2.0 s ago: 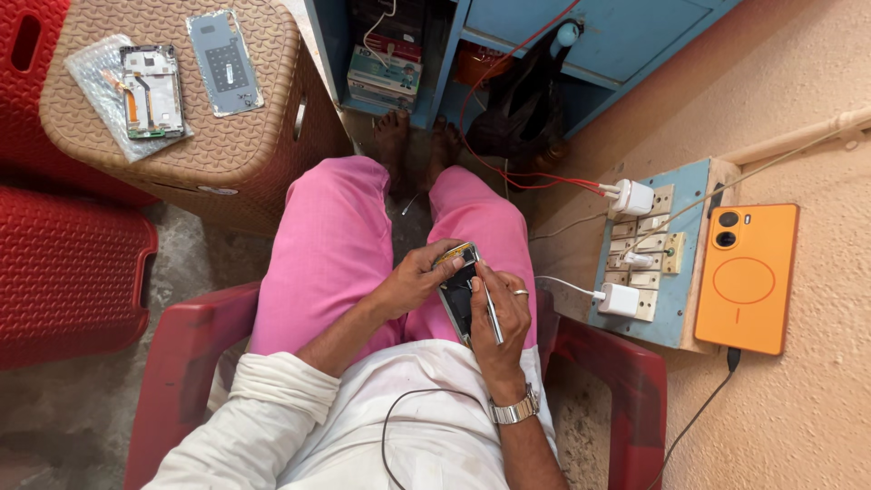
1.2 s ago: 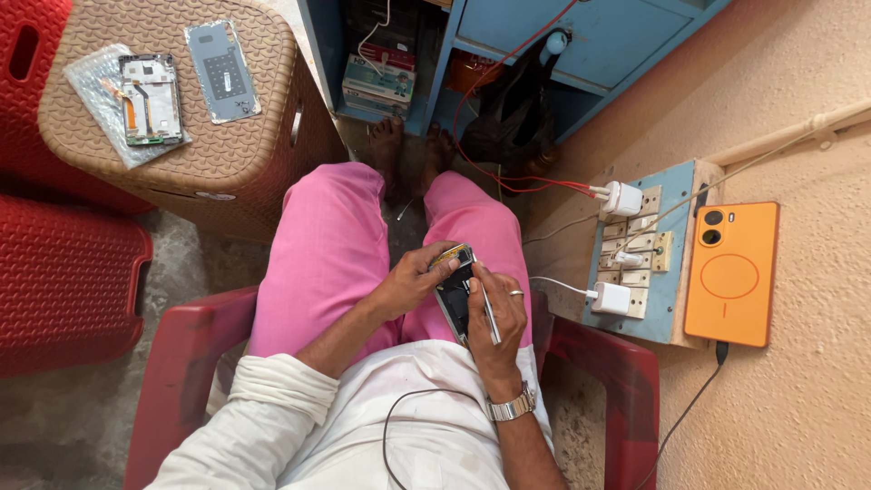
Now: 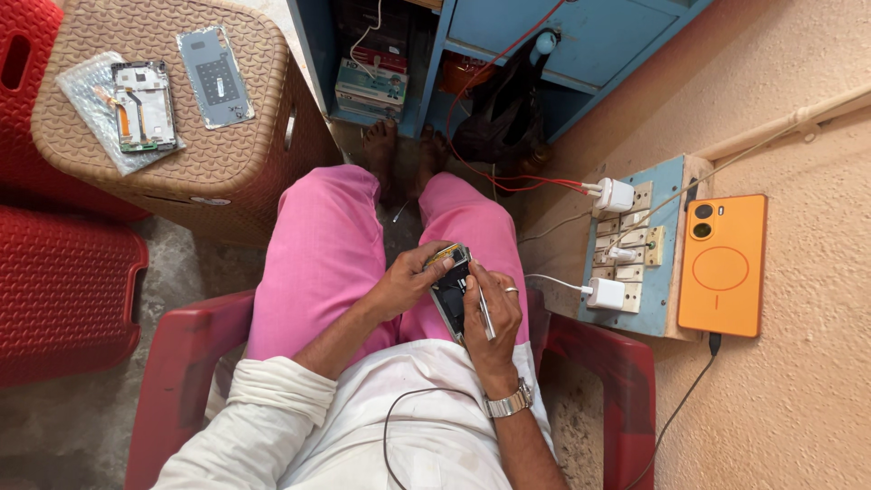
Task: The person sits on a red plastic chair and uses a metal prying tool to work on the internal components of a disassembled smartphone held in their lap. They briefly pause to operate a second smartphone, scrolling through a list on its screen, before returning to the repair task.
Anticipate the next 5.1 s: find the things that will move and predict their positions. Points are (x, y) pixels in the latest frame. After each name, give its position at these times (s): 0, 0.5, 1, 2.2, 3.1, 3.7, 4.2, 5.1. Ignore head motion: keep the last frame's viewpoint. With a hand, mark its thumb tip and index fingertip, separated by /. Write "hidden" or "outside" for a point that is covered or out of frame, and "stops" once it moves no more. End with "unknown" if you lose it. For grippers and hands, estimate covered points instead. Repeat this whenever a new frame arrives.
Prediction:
metal prying tool: (483, 304) (482, 303) (492, 292) (526, 254) (523, 258) (528, 260) (524, 260) (520, 263)
left hand: (450, 261)/(461, 254) (450, 262)/(461, 252) (450, 261)/(460, 250) (468, 267)/(464, 245) stops
right hand: (468, 280)/(472, 262) (467, 280)/(471, 262) (478, 275)/(483, 259) (521, 250)/(511, 247) (519, 253)/(511, 249) (521, 253)/(512, 251) (519, 254)/(510, 252) (514, 254)/(507, 253)

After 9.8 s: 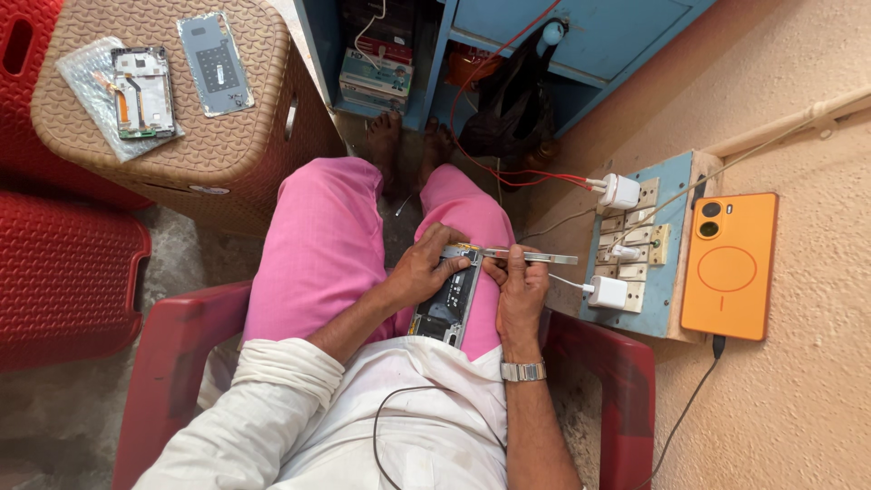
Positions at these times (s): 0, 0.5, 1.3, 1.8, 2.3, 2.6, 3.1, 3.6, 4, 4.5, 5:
metal prying tool: (527, 256) (530, 258) (529, 258) (526, 256) (534, 259) (530, 258) (527, 260) (540, 264) (516, 250) (498, 262) (514, 263)
left hand: (470, 261)/(467, 238) (472, 261)/(467, 239) (471, 262)/(465, 238) (473, 261)/(467, 237) (475, 260)/(469, 236) (472, 260)/(466, 235) (472, 262)/(466, 238) (473, 263)/(467, 239) (472, 264)/(463, 237) (477, 280)/(475, 254) (471, 278)/(464, 250)
right hand: (519, 244)/(513, 243) (525, 246)/(518, 244) (523, 247)/(515, 245) (520, 244)/(513, 242) (528, 246)/(521, 243) (522, 246)/(515, 243) (517, 247)/(512, 245) (539, 248)/(529, 247) (497, 259)/(496, 251) (488, 265)/(494, 266) (497, 270)/(492, 273)

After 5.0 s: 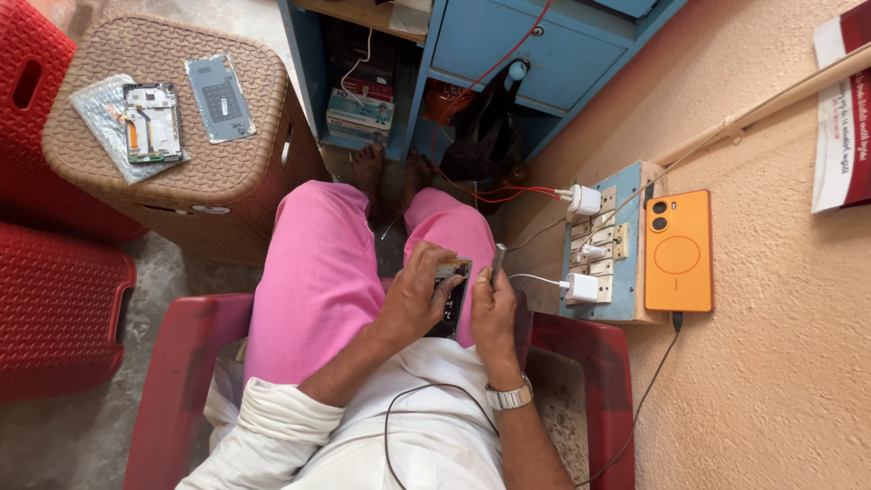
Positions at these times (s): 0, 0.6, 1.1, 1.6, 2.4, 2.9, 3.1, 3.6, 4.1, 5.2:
disassembled smartphone: (444, 299) (434, 296) (434, 298) (433, 297) (440, 282) (471, 284) (471, 273) stops
metal prying tool: (495, 265) (545, 260) (479, 254) (482, 255) (556, 267) (467, 290) (474, 298) (460, 298) (463, 300) (471, 299)
left hand: (458, 279)/(451, 253) (447, 270)/(436, 249) (450, 269)/(439, 250) (447, 265)/(438, 247) (422, 242)/(417, 234) (431, 274)/(426, 253) (439, 276)/(433, 253) (441, 280)/(440, 252) stops
right hand: (480, 273)/(476, 276) (516, 263)/(523, 255) (457, 262)/(457, 265) (461, 278)/(453, 262) (560, 254)/(538, 243) (454, 279)/(458, 270) (465, 288)/(464, 270) (447, 288)/(446, 268) (454, 289)/(454, 269) (462, 288)/(462, 266)

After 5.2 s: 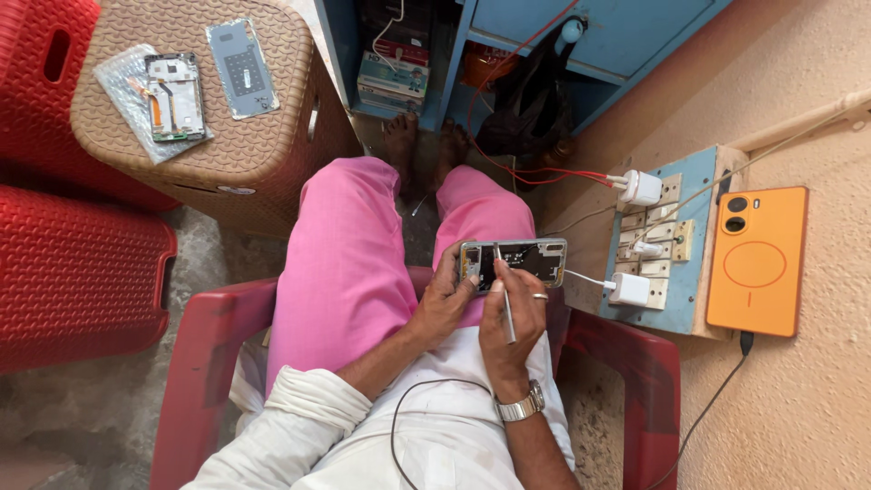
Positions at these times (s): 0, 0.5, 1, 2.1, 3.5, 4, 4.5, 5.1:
metal prying tool: (505, 295) (511, 299) (494, 296) (499, 292) (485, 296) stops
right hand: (496, 283)/(497, 259) (503, 281)/(500, 262) (493, 283)/(492, 263) (485, 276)/(490, 257) (472, 287)/(470, 266) stops

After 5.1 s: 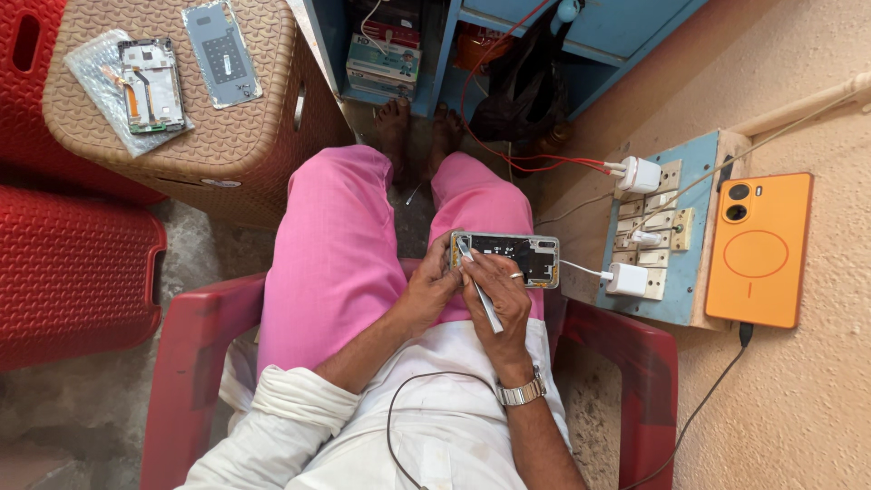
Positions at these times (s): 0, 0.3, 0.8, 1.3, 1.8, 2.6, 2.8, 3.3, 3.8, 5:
disassembled smartphone: (505, 260) (504, 259) (504, 265) (502, 268) (496, 266) (413, 287) (410, 281) stops
metal prying tool: (480, 287) (477, 287) (473, 288) (469, 286) (488, 286) (752, 307) (732, 295) (732, 289) (743, 298) (706, 386)
orange smartphone: (758, 250) (758, 250) (758, 250) (758, 250) (758, 250) (744, 243) (740, 238) (738, 234) (740, 235) (652, 205)
left hand: (465, 263)/(464, 228) (465, 264)/(464, 227) (463, 256)/(468, 225) (461, 259)/(472, 227) (458, 261)/(459, 220) (389, 281)/(377, 235) (482, 274)/(488, 227) (728, 278)/(707, 242) (736, 262)/(698, 251) (610, 174)/(683, 192)
right hand: (466, 279)/(465, 258) (465, 278)/(464, 257) (464, 282)/(460, 257) (462, 282)/(457, 254) (478, 272)/(481, 251) (724, 304)/(777, 301) (710, 295)/(758, 289) (716, 296)/(765, 285) (728, 283)/(757, 279) (675, 334)/(692, 324)

